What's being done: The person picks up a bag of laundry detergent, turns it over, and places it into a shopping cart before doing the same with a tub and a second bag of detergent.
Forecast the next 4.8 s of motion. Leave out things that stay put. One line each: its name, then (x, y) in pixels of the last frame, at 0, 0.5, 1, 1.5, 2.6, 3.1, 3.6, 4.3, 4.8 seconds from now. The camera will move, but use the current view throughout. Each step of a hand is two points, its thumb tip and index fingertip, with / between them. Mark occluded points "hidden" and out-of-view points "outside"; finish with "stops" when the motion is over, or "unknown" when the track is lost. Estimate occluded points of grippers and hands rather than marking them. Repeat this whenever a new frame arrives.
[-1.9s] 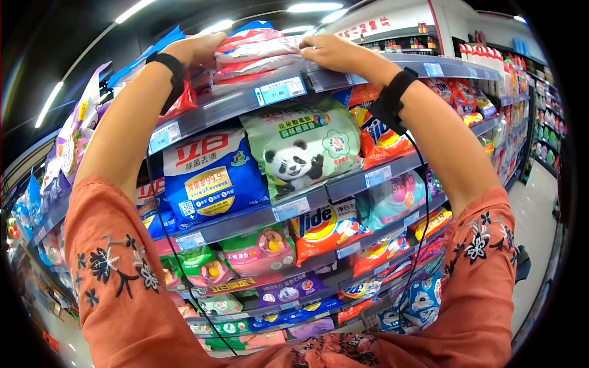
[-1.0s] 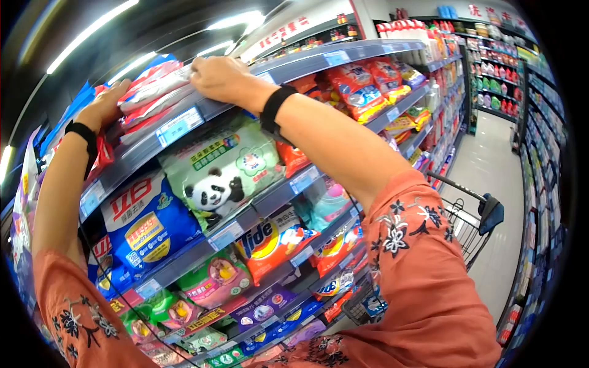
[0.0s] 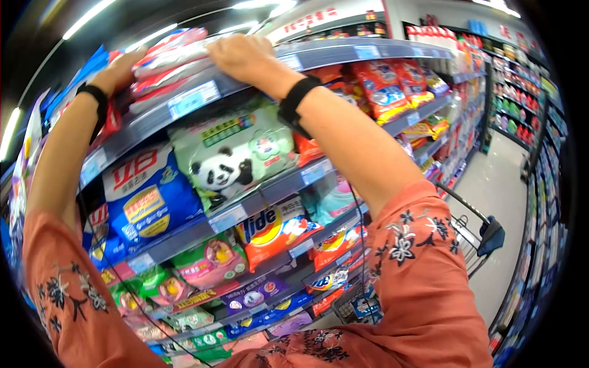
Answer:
red and white detergent bag: (172, 45) (171, 27) (168, 38) (179, 35) (179, 46) (180, 50) (178, 50) (159, 56) hidden
left hand: (146, 56)/(144, 56) (139, 51)/(133, 41) (131, 73)/(137, 44) (160, 89)/(175, 24) (160, 90)/(172, 44) (183, 65)/(183, 43) (175, 85)/(180, 76) (161, 57)/(160, 47) unknown
right hand: (211, 48)/(222, 56) (211, 46)/(219, 45) (214, 50)/(219, 40) (217, 51)/(220, 39) (219, 51)/(220, 48) (219, 52)/(222, 50) (220, 52)/(218, 48) (220, 52)/(223, 49) unknown

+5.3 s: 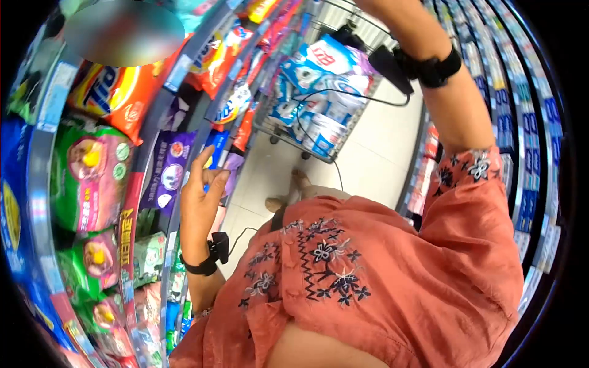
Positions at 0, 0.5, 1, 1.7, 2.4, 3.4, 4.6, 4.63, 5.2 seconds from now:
white and blue detergent tub: (344, 99) (344, 99) (344, 99) (346, 99) (344, 100) (352, 77) (359, 77) (359, 77) (322, 122)
left hand: (224, 177)/(211, 151) (277, 149)/(268, 139) (325, 120)/(314, 121) (343, 89)/(334, 98) (344, 88)/(336, 93) (347, 62)/(350, 70) (350, 57)/(331, 55) (351, 58)/(331, 55) (298, 152)/(279, 127)
right hand: outside (464, 55)/(451, 49) (434, 63)/(423, 64) (408, 96)/(401, 101) (403, 102)/(397, 107) (377, 58)/(355, 67) (396, 67)/(376, 76) (396, 67)/(376, 77) (367, 101)/(347, 121)

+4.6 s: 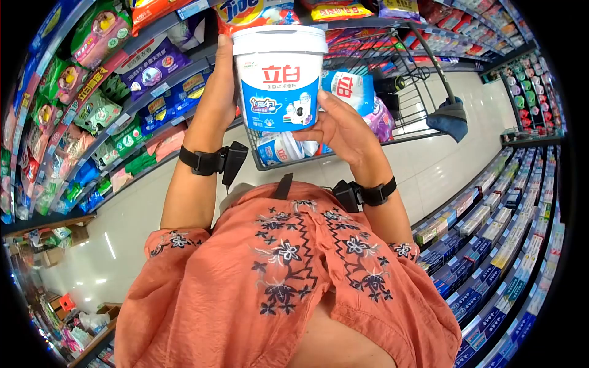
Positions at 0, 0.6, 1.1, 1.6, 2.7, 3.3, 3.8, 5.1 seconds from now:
white and blue detergent tub: (279, 79) (181, 93) (133, 110) (119, 121) (118, 125) (26, 121) (15, 136) (10, 146)
left hand: (224, 33)/(258, 41) (132, 79)/(164, 68) (101, 113)/(127, 95) (92, 121)/(117, 104) (104, 135)/(109, 110) (18, 135)/(39, 91) (12, 145)/(34, 98) (16, 140)/(34, 99)
right hand: (323, 90)/(300, 92) (238, 91)/(216, 101) (187, 102)/(166, 117) (166, 115)/(149, 128) (147, 119)/(141, 117) (51, 141)/(78, 81) (47, 158)/(50, 96) (34, 193)/(39, 116)

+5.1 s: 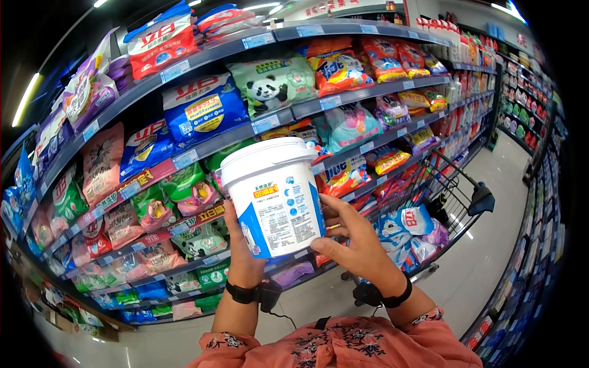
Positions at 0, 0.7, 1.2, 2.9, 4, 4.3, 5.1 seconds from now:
white and blue detergent tub: (274, 198) (278, 196) (303, 173) (332, 167) (390, 153) (388, 151) (386, 150)
right hand: (314, 245)/(322, 196) (314, 241)/(322, 196) (334, 197)/(333, 170) (377, 181)/(370, 168) (406, 156)/(375, 154) (406, 154)/(374, 154) (415, 152)/(383, 146)

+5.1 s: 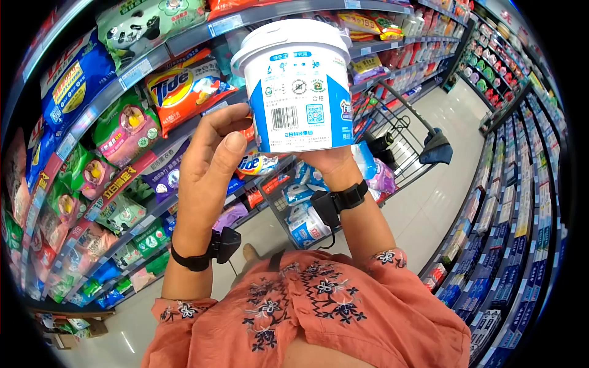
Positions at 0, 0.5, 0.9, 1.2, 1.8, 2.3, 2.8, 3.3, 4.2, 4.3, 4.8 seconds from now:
white and blue detergent tub: (296, 87) (292, 87) (287, 96) (277, 97) (199, 108) (159, 129) (165, 149) (177, 149) (174, 159) stops
left hand: (238, 134)/(247, 109) (239, 134)/(235, 105) (239, 135)/(229, 100) (243, 139)/(226, 103) (147, 144)/(188, 106) (131, 157)/(177, 126) (147, 167)/(194, 139) (157, 165)/(198, 143) (185, 176)/(209, 159) (187, 177)/(208, 159) (172, 180)/(196, 164)
right hand: (347, 91)/(291, 81) (350, 85)/(293, 80) (347, 93)/(295, 87) (328, 98)/(289, 84) (255, 152)/(263, 89) (229, 195)/(202, 141) (251, 171)/(235, 143) (237, 178)/(222, 160) (247, 183)/(223, 176) (246, 182)/(221, 177) (244, 184)/(217, 177)

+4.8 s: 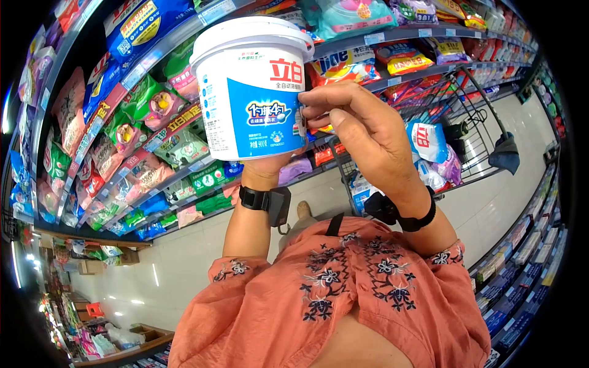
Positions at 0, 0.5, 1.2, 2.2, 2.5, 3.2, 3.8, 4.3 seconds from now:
white and blue detergent tub: (252, 89) (256, 90) (249, 74) (201, 7) outside hidden hidden hidden
left hand: (251, 109)/(280, 96) (261, 112)/(289, 97) (204, 96)/(246, 71) (157, 23)/(203, 9) outside unknown
right hand: (339, 114)/(312, 100) (339, 111)/(315, 99) (320, 97)/(309, 67) (223, 34)/outside (196, 7)/outside unknown

